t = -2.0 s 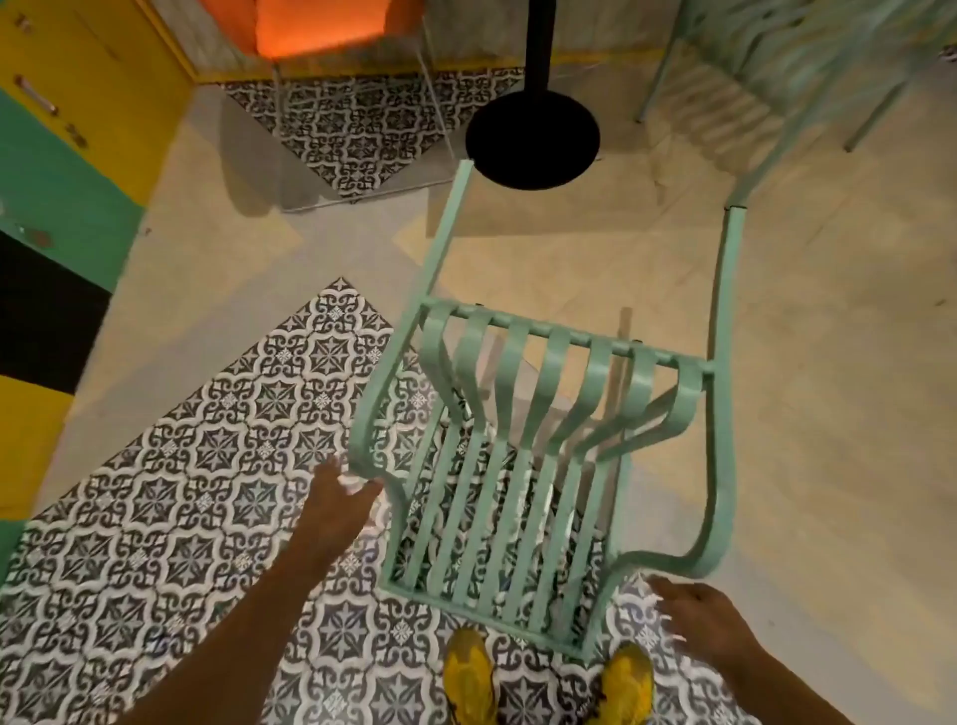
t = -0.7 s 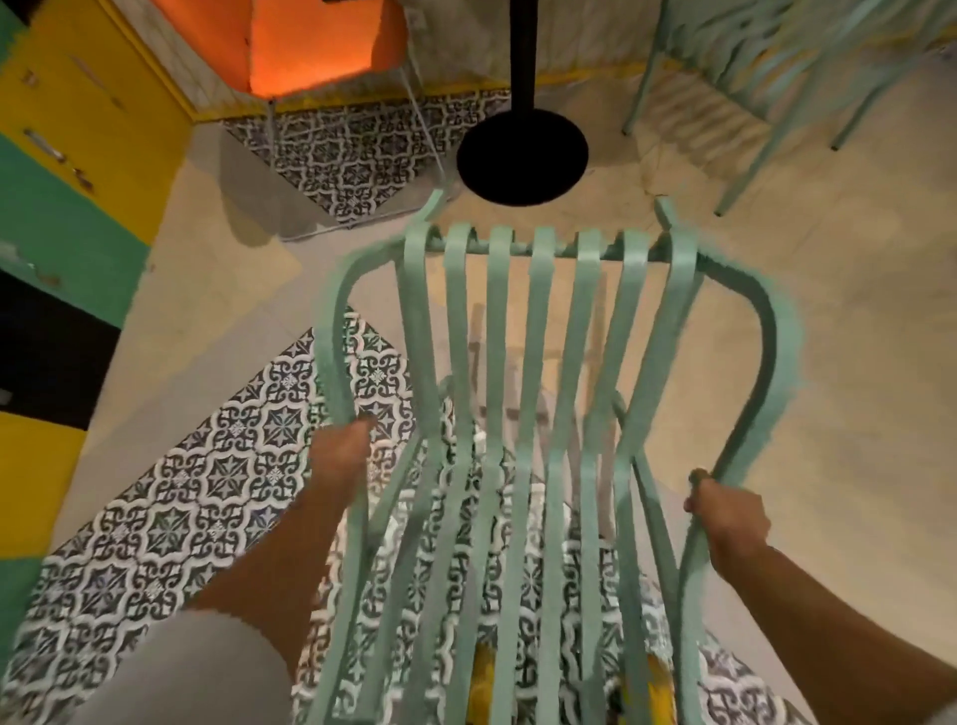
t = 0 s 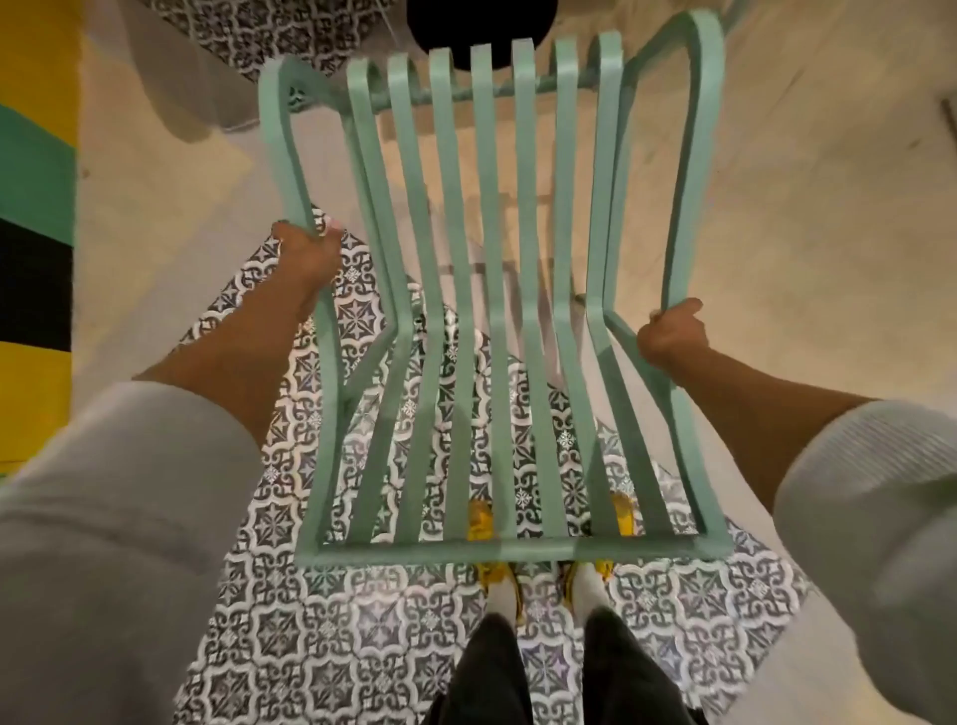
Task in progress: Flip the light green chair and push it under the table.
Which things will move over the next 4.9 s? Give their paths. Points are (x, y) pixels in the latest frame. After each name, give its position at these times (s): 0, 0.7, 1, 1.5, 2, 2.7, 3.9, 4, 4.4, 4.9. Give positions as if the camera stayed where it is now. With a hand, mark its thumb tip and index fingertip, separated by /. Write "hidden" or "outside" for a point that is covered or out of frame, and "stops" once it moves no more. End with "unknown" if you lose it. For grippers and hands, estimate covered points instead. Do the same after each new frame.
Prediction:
light green slatted metal chair: (501, 321) (497, 283) (496, 252) (499, 205) (509, 248) (505, 239) (505, 81) (506, 70) (499, 30) outside
left hand: (339, 219)/(293, 228) (507, 482)/(458, 387) (478, 416)/(457, 342) (433, 330)/(444, 305) (500, 343)/(456, 324) (469, 320)/(395, 319) (485, 31)/(411, 42) (483, 1)/(409, 11) outside outside
right hand: (647, 322)/(679, 314) (655, 249)/(706, 227) (600, 222)/(604, 217) (596, 263)/(610, 295) (632, 275)/(658, 335) (572, 323)/(641, 303) (590, 10)/(663, 4) outside outside outside

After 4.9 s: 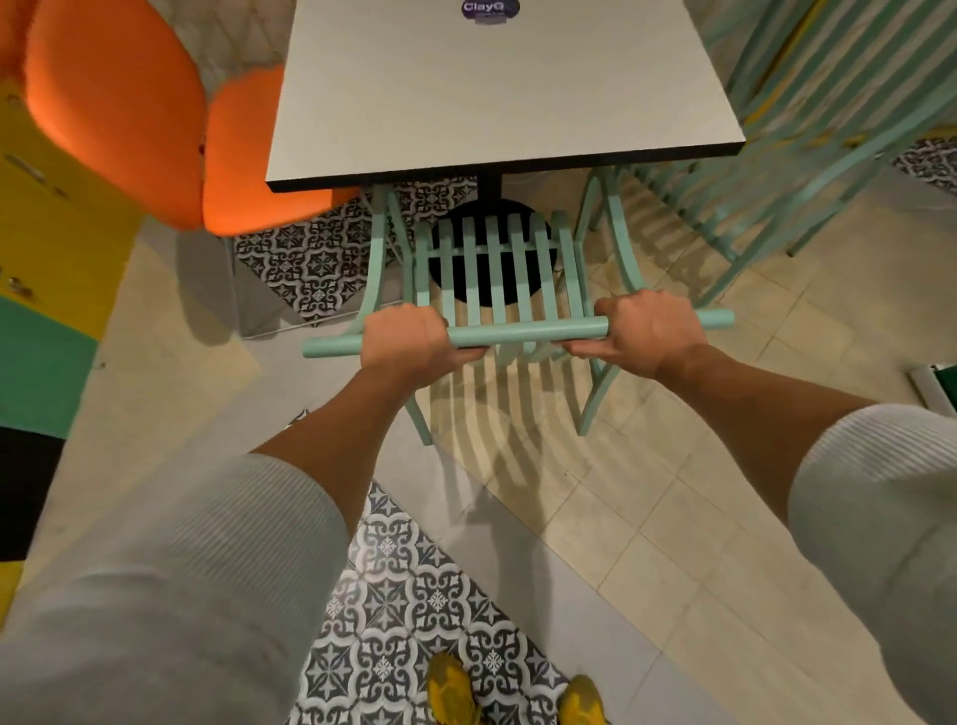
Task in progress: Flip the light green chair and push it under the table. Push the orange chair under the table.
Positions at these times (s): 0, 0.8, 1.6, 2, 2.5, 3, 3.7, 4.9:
light green slatted metal chair: (498, 299) (449, 317) stops
orange padded chair: (212, 149) (212, 149) (212, 149) (212, 149) (220, 146) (249, 138) (244, 143) (242, 101)
left hand: (482, 349)/(416, 345) outside outside outside outside outside outside outside
right hand: (562, 347)/(617, 335) outside/(101, 306) outside outside outside outside outside outside

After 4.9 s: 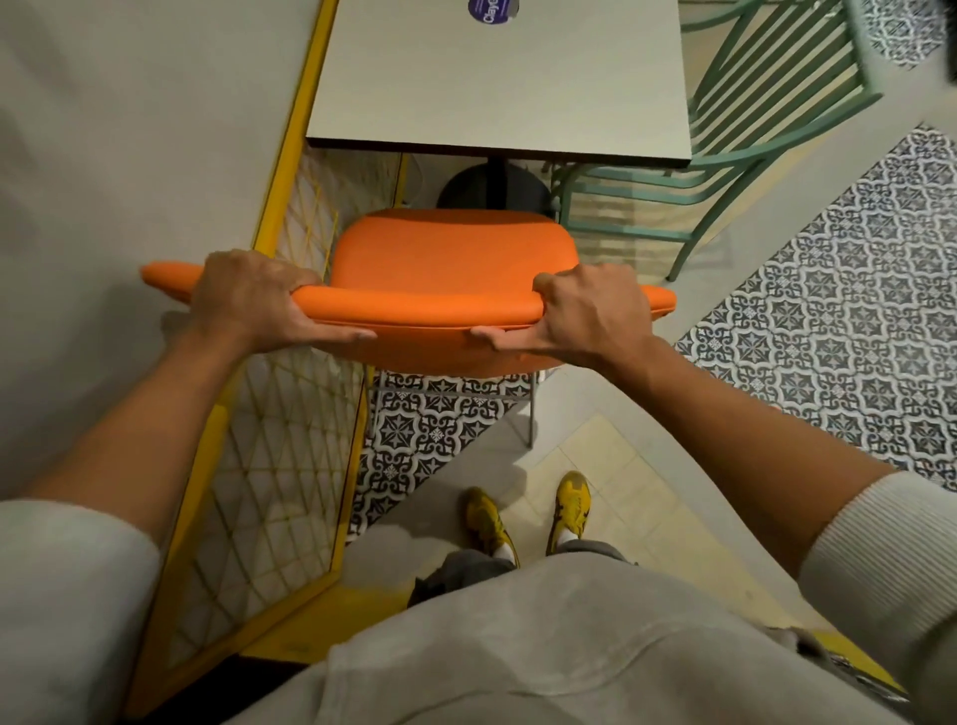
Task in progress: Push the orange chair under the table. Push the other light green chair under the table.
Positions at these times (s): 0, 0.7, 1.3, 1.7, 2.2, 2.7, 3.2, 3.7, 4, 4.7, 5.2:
light green slatted metal chair: (725, 142) (725, 142) (725, 142) (725, 142) (725, 142) (725, 142) (725, 142) (725, 142) (728, 70) (714, 102) (707, 102)
orange padded chair: (441, 292) (441, 283) (461, 305) (483, 265) stops
left hand: (368, 338)/(314, 300) (366, 320)/(314, 289) (579, 260)/(540, 259) (746, 248)/(695, 248) (851, 273)/(819, 232) (956, 109)/(895, 81) outside/(892, 17) outside/(870, 7) outside/(838, 32) (855, 40)/(832, 44) (851, 33)/(824, 36)
right hand: (484, 330)/(564, 315) (483, 318)/(564, 308) (670, 255)/(665, 270) (788, 359)/(807, 339) (954, 302)/outside outside outside outside outside outside outside

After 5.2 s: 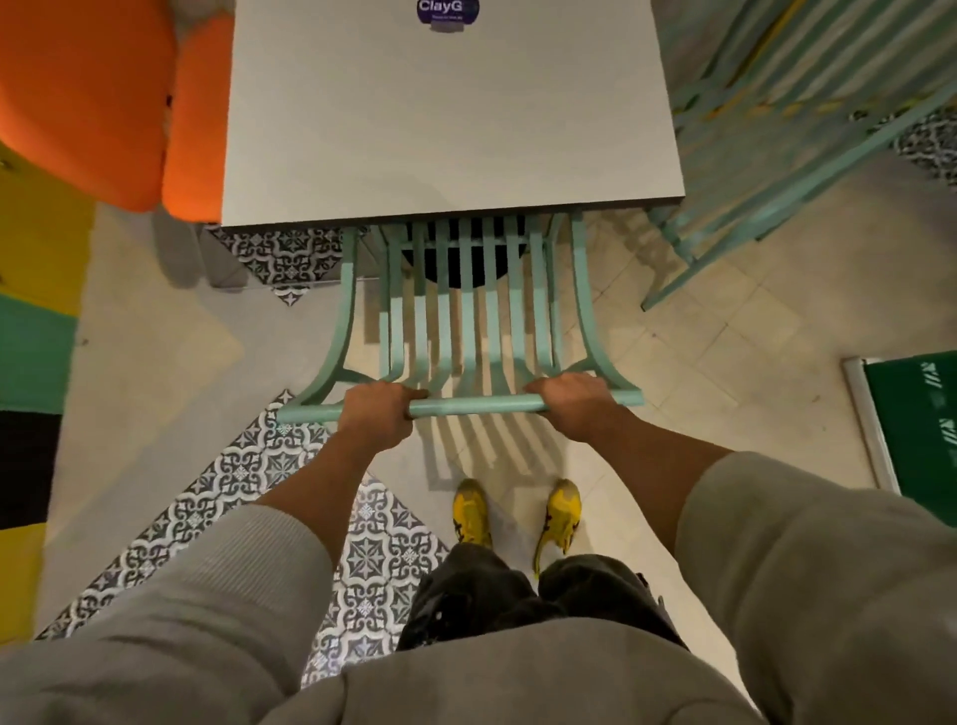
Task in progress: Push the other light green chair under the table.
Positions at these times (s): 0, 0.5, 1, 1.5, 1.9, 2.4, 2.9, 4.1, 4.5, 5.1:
light green slatted metal chair: (467, 336) (509, 343) stops
light green slatted metal chair: (778, 149) (778, 149) (778, 149) (778, 149) (778, 149) (778, 149) (778, 149) (754, 107) (755, 108) (723, 110)
left hand: (411, 409)/(427, 387) (555, 401)/(514, 331) (913, 361)/(830, 272) outside/(896, 143) (952, 151)/(845, 134) outside/(920, 78) outside outside outside outside
right hand: (531, 404)/(532, 388) (559, 397)/(586, 364) (919, 386)/(943, 326) outside outside outside outside outside outside outside

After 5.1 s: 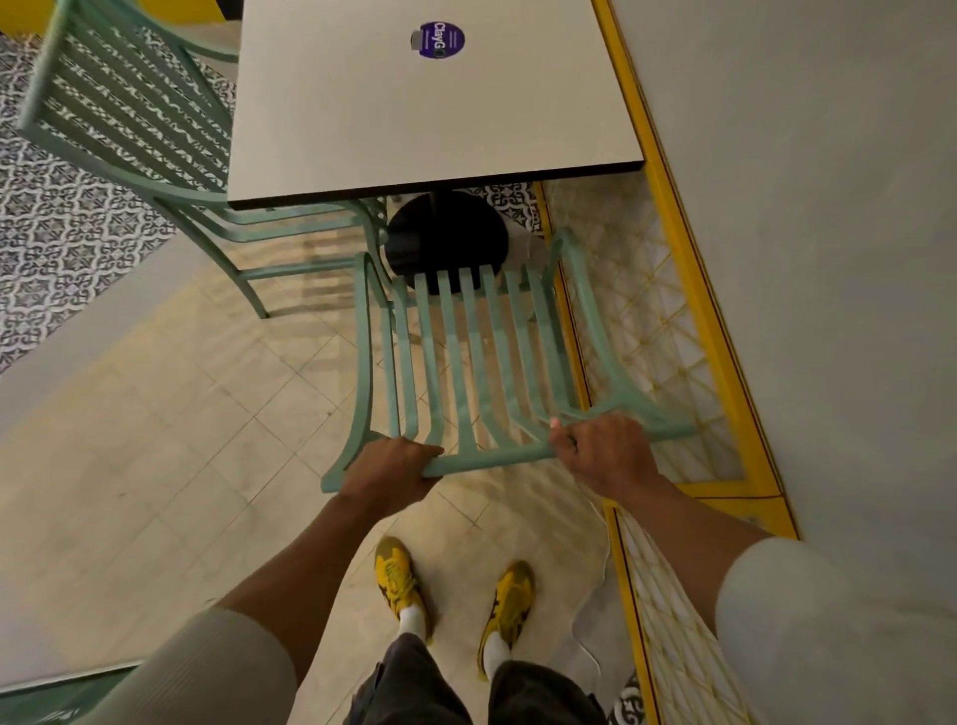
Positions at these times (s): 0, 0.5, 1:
light green slatted metal chair: (478, 381) (477, 349) (482, 342)
left hand: (443, 467)/(446, 443) (464, 418)/(454, 395) (481, 407)/(470, 397)
right hand: (561, 416)/(586, 454) (540, 412)/(572, 400) (545, 410)/(561, 381)

